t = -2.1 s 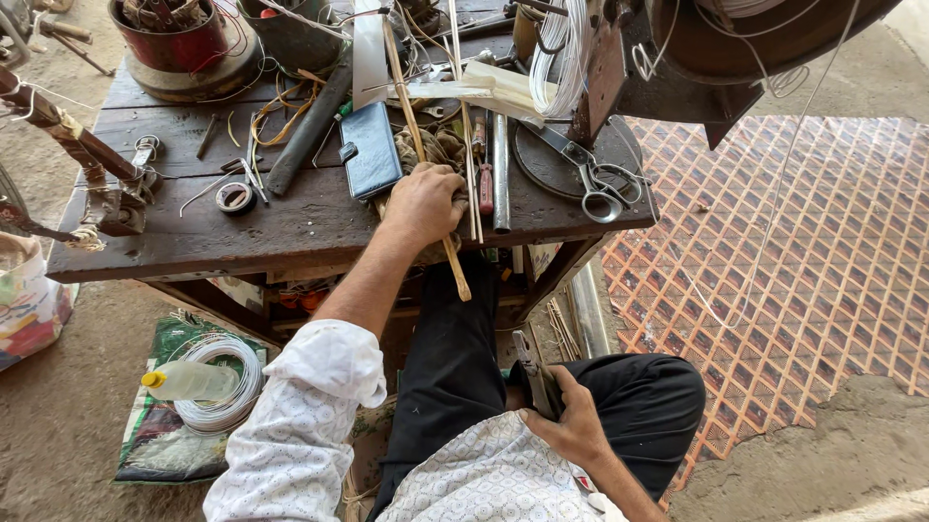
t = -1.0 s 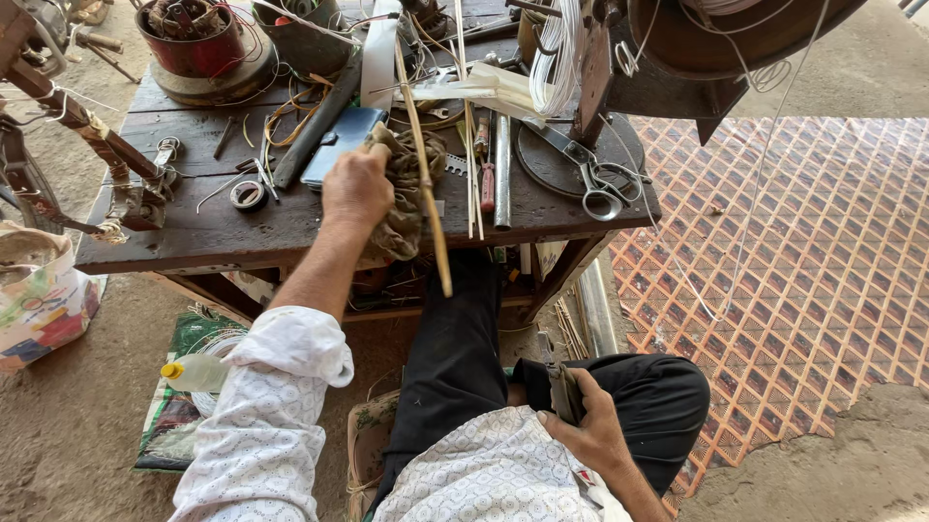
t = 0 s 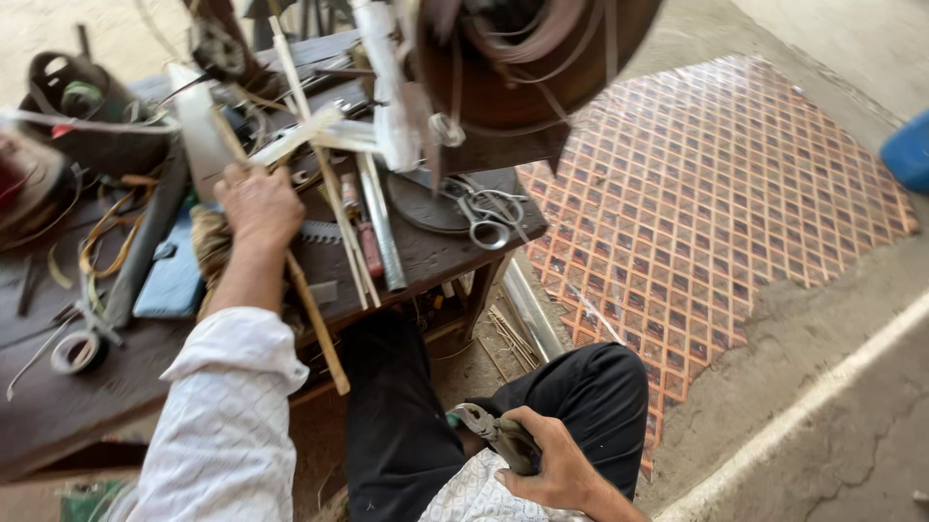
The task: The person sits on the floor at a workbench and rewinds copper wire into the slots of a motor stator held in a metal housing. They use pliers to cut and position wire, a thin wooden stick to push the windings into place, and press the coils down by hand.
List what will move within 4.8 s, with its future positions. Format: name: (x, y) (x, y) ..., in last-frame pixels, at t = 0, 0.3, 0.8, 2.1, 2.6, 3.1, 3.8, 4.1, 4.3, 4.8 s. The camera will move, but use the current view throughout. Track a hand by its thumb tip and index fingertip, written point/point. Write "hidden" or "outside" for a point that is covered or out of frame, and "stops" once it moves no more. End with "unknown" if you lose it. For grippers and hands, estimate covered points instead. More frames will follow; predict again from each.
metal pliers: (496, 434) (490, 441) (541, 445) (560, 266) (590, 358) (543, 232) (548, 237) (549, 248) (546, 323) (440, 250)
short wooden stick: hidden (300, 180) (295, 179) (513, 142) (511, 146) (511, 140) (499, 127) (492, 127) (478, 162) (285, 158)
left hand: (283, 182)/(288, 178) (292, 181)/(281, 162) (264, 215)/(231, 184) (506, 163)/(534, 139) (501, 162)/(532, 134) (485, 151)/(532, 114) (485, 146)/(517, 118) (484, 152)/(516, 119) (475, 173)/(504, 140) (310, 159)/(273, 122)
right hand: (500, 474)/(502, 430) (494, 480)/(491, 435) (522, 474)/(529, 415) (508, 283)/(577, 243) (509, 299)/(576, 265) (501, 260)/(554, 232) (501, 246)/(545, 229) (499, 264)/(541, 236) (485, 335)/(518, 290) (447, 286)/(449, 243)

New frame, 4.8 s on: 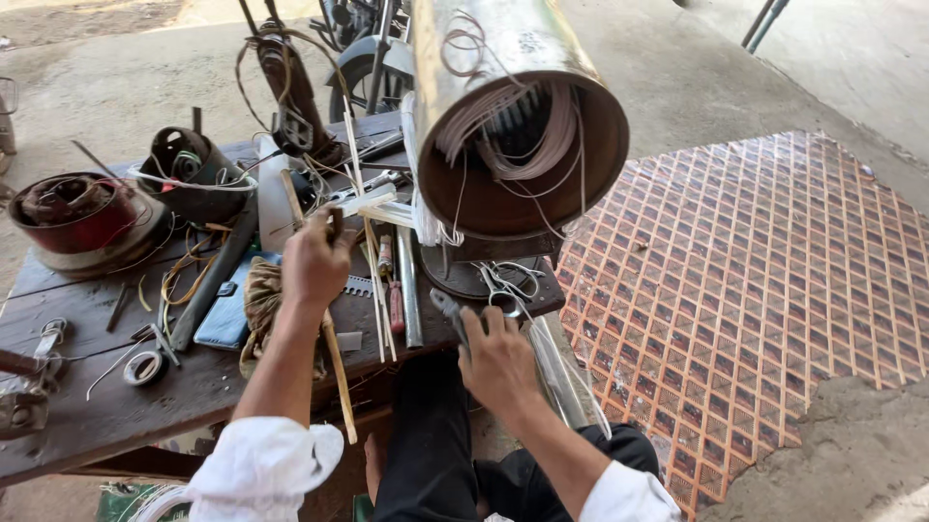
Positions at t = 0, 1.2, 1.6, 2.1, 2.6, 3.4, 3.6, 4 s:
metal pliers: (456, 319) (435, 310) stops
short wooden stick: (334, 223) hidden (342, 254) stops
left hand: (353, 227)/(328, 195) (472, 139)/(459, 32) (481, 131)/(471, 65) (481, 133)/(462, 58) (480, 122)/(459, 7) (478, 128)/(455, 11) (477, 133)/(451, 3) (478, 133)/(451, 1)
right hand: (462, 351)/(468, 311) (538, 171)/(539, 169) (554, 136)/(546, 125) (543, 117)/(521, 93) (523, 163)/(499, 148) (520, 166)/(503, 144) (517, 167)/(488, 132) (519, 163)/(502, 143)

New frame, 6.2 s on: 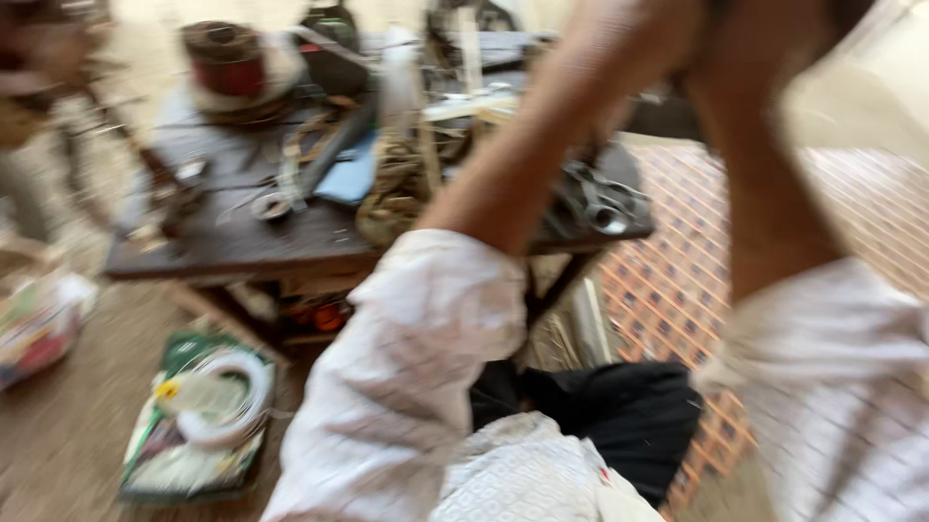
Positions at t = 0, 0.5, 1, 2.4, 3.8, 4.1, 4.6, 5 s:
white insulated winding wire: hidden hidden hidden (689, 202) (627, 167) (691, 149) (657, 177) (622, 202)
left hand: (685, 27)/outside (584, 62)/(581, 41) (623, 39)/(610, 28) (634, 64)/(627, 38) (643, 58)/(652, 14) (658, 58)/(670, 7) (657, 56)/outside unknown

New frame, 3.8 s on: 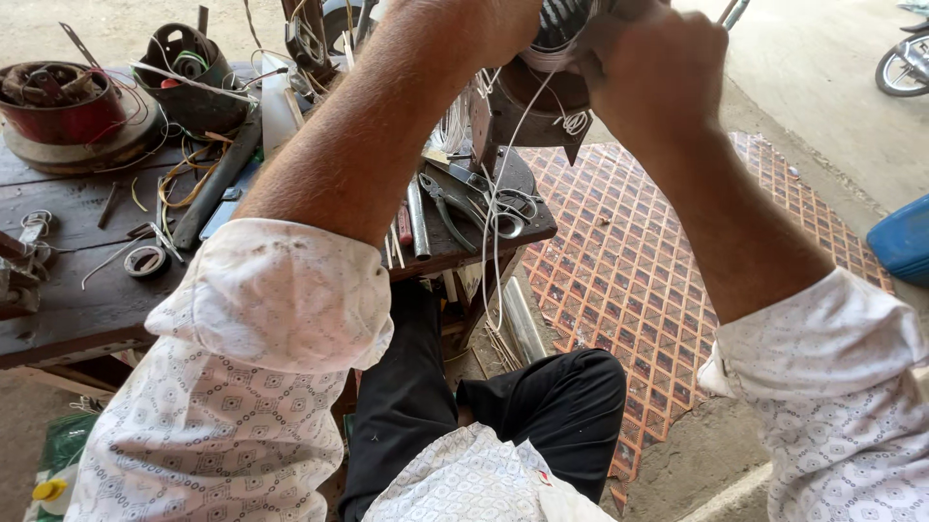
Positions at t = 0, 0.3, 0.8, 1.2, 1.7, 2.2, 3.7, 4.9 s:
white insulated winding wire: (501, 174) (538, 155) (539, 180) (519, 207) (531, 226) (524, 228) (525, 235) (577, 202)
left hand: (497, 73)/(498, 32) (510, 72)/(512, 25) (508, 70)/(516, 14) unknown
right hand: (585, 58)/(595, 53) (591, 98)/(599, 68) (554, 131)/(565, 68) (527, 145)/(544, 64) (541, 122)/(541, 74) (560, 112)/(561, 94) (545, 123)/(553, 72) (631, 53)/outside

